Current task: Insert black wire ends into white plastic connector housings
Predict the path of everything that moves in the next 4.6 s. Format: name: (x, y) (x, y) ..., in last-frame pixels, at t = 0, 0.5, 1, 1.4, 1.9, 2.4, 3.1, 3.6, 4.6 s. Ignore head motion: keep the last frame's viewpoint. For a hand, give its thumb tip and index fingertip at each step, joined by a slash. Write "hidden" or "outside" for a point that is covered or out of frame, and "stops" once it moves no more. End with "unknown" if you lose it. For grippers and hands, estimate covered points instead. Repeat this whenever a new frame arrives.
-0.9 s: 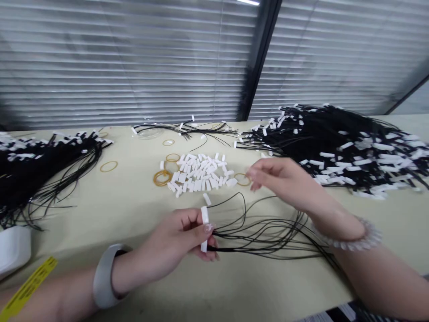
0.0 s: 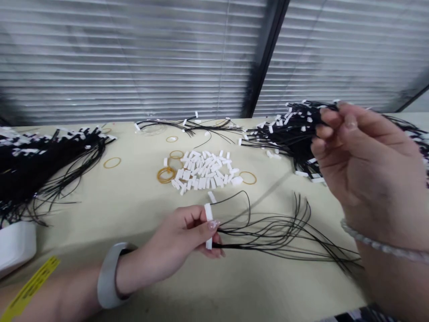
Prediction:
black wire harness with white connector housings: (228, 230) (229, 237) (228, 243) (228, 244) (229, 255) (229, 234) (223, 220) (222, 220) (222, 234)
left hand: (220, 223)/(214, 234) (229, 231)/(218, 243) (229, 237)/(220, 249) (229, 239)/(220, 251) (229, 246)/(219, 259) (222, 227)/(212, 239) (214, 215)/(215, 221) (214, 213)/(210, 222) (216, 234)/(216, 240)
right hand: (333, 126)/(335, 110) (240, 208)/(240, 220) (235, 215)/(239, 229) (232, 212)/(235, 225) (236, 220)/(232, 232) (255, 191)/(274, 206) (243, 211)/(253, 223) unknown

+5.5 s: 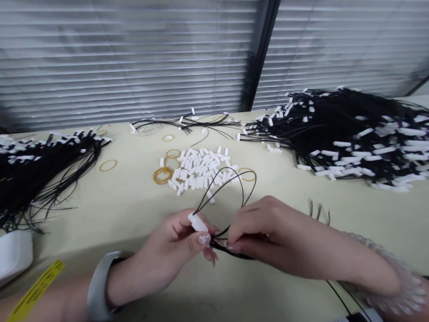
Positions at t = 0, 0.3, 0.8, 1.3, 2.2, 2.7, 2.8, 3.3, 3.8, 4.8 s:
black wire harness with white connector housings: (217, 236) (219, 242) (218, 237) (219, 235) (221, 226) (223, 235) (224, 236) (222, 239) (223, 244) (222, 277)
left hand: (213, 235)/(213, 243) (215, 241)/(214, 247) (213, 235)/(213, 243) (211, 232)/(214, 237) (210, 222)/(209, 226) (213, 229)/(211, 235) (213, 229)/(211, 235) (215, 229)/(210, 240) (218, 234)/(211, 245) (217, 249)/(207, 259)
right hand: (238, 244)/(242, 260) (230, 250)/(240, 268) (227, 233)/(248, 246) (234, 227)/(252, 236) (328, 129)/(324, 103) (272, 178)/(256, 157) (257, 193)/(241, 177) (240, 210)/(238, 221) (239, 209)/(235, 220) (250, 235)/(242, 238)

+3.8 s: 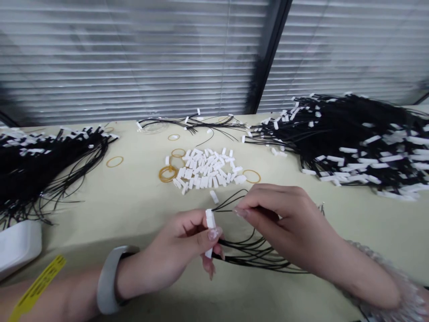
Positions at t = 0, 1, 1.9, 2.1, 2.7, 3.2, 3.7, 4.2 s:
black wire harness with white connector housings: (229, 242) (228, 275) (223, 231) (223, 229) (223, 230) (227, 227) (224, 220) (224, 217)
left hand: (224, 232)/(216, 244) (224, 247)/(212, 257) (216, 222)/(217, 228) (216, 221)/(217, 227) (217, 224)/(216, 230) (218, 222)/(217, 230) (215, 216)/(213, 225) (216, 215)/(212, 222)
right hand: (245, 210)/(241, 220) (257, 235)/(248, 238) (239, 232)/(254, 239) (237, 232)/(251, 242) (237, 225)/(261, 241) (248, 228)/(258, 245) (250, 232)/(263, 247) (269, 197)/(276, 206)

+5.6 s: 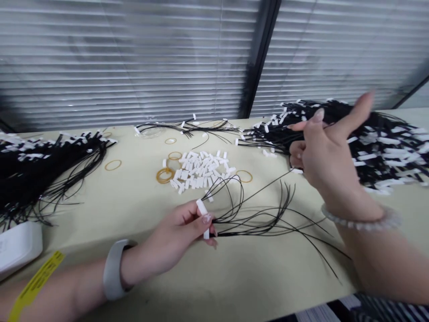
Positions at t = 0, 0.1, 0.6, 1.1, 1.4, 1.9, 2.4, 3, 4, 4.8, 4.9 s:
black wire harness with white connector housings: (225, 219) (225, 221) (219, 224) (219, 227) (219, 230) (221, 235) (221, 234) (222, 239) (216, 208) (209, 194) (210, 196)
left hand: (211, 218)/(210, 226) (211, 217)/(210, 225) (213, 217)/(209, 228) (215, 219)/(208, 235) (217, 222)/(208, 237) (219, 225)/(210, 240) (219, 224)/(208, 238) (218, 229)/(212, 245) (207, 204)/(203, 213) (195, 194)/(192, 201) (194, 195)/(191, 201)
right hand: (310, 120)/(357, 92) (306, 117)/(318, 112) (226, 193)/(219, 197) (221, 199)/(220, 208) (223, 203)/(221, 213) (223, 205)/(222, 215) (225, 204)/(226, 215) (222, 211)/(225, 223) (228, 213)/(236, 223) (281, 167)/(276, 171) (285, 170)/(283, 176)

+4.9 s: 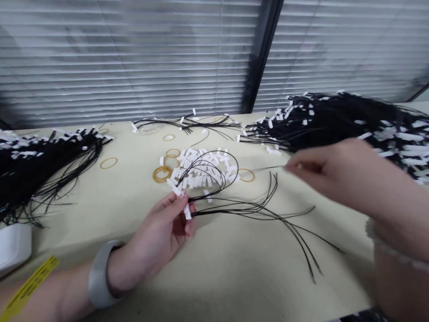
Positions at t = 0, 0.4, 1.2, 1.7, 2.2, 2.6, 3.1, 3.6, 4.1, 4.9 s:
black wire harness with white connector housings: (208, 197) (211, 204) (218, 238) (218, 242) (212, 216) (208, 206) (214, 222) (219, 237) stops
left hand: (190, 196)/(188, 202) (196, 199)/(191, 209) (213, 227)/(204, 241) (212, 229)/(202, 249) (204, 207)/(199, 219) (196, 201)/(191, 210) (205, 214)/(203, 227) (213, 228)/(206, 246) stops
right hand: (292, 170)/(289, 176) (364, 122)/(366, 82) (220, 205)/(218, 215) (222, 213)/(213, 221) (226, 220)/(247, 228) (264, 165)/(260, 161) (272, 175)/(287, 121) (230, 213)/(238, 228) (231, 219)/(243, 232) (237, 220)/(246, 233)

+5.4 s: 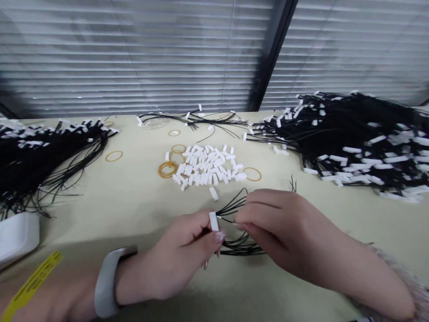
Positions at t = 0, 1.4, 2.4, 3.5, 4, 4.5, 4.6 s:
black wire harness with white connector housings: (229, 241) (228, 252) (222, 212) (224, 208) (225, 213) (221, 199) (221, 199)
left hand: (223, 233)/(217, 250) (223, 236)/(213, 253) (206, 208)/(206, 217) (202, 215)/(204, 228) (204, 220)/(207, 229) (202, 200)/(203, 210) (201, 198)/(202, 207)
right hand: (252, 224)/(258, 239) (245, 222)/(251, 238) (236, 229)/(231, 239) (230, 232)/(224, 239) (230, 234)/(224, 242) unknown

